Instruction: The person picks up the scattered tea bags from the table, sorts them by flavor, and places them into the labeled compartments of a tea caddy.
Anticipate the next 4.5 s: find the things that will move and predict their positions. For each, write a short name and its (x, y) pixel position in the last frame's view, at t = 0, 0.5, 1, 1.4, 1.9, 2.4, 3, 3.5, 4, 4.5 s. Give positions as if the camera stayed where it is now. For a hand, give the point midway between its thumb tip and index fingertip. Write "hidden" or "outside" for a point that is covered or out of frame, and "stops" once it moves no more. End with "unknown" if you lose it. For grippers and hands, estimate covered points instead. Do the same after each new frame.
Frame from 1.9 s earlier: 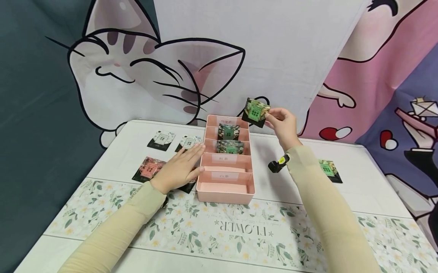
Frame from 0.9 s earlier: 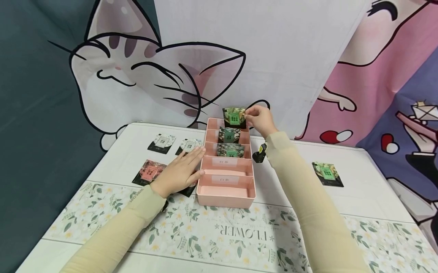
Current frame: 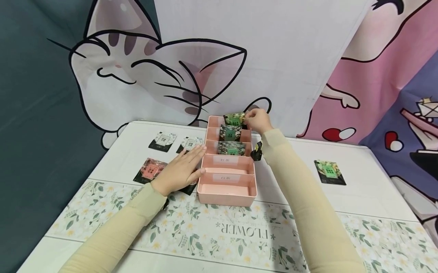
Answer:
right hand: (246, 120) (253, 120) (258, 121) (268, 126) (280, 137) (300, 146) (322, 149) (333, 159) (338, 170) (337, 173)

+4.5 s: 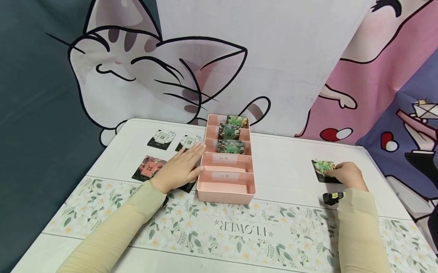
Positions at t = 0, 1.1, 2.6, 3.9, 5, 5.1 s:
light green tea bag: (326, 171) (321, 167) (292, 144) (268, 124) (246, 111) (242, 111)
right hand: (334, 172) (332, 160) (304, 145) (279, 125) (257, 111) (254, 111)

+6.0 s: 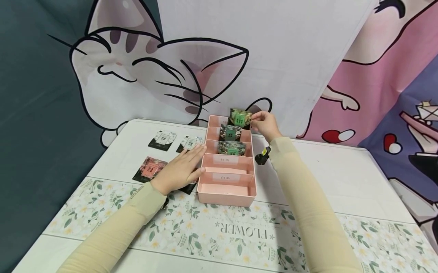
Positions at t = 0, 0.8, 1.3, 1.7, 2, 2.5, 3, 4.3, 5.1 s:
red tea bag: (188, 189) (188, 189) (188, 189) (188, 189) (188, 189) (188, 189) (188, 189) (186, 178) (187, 177)
right hand: (252, 120) (258, 126) (263, 136) (257, 146) (251, 155) (247, 163) stops

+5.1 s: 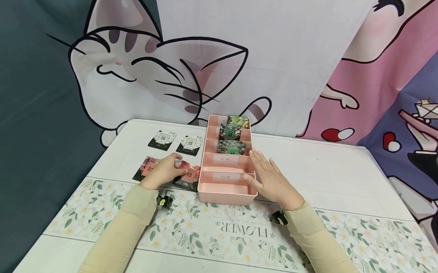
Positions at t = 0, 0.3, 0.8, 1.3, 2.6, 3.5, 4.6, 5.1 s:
red tea bag: (187, 176) (188, 176) (188, 174) (189, 164) (192, 147) (209, 152) (222, 156) (221, 157)
left hand: (183, 164) (183, 166) (182, 162) (180, 155) (180, 141) (195, 145) (212, 147) (213, 150)

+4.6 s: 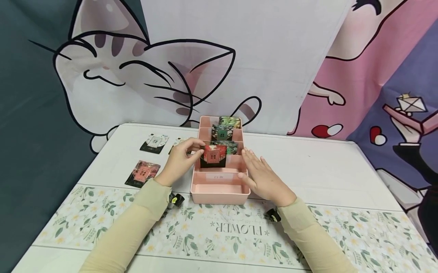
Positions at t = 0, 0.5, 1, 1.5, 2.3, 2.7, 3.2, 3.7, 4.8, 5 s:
left hand: (204, 148) (205, 151) (201, 148) (189, 142) (151, 138) (145, 148) (139, 158) (140, 164) (142, 161) (143, 159)

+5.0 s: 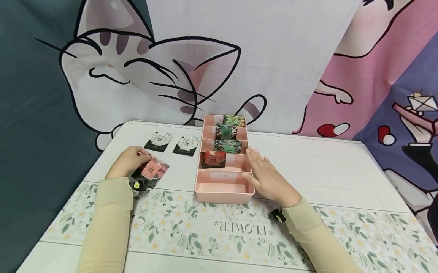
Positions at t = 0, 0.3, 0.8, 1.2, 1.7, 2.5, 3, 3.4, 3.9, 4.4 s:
red tea bag: (151, 171) (155, 168) (163, 164) (167, 159) (173, 152) (186, 147) (198, 147) (207, 148) (212, 154) (212, 161)
left hand: (147, 158) (149, 155) (154, 151) (157, 147) (160, 141) (171, 136) (183, 137) (192, 140) (198, 145) (198, 148)

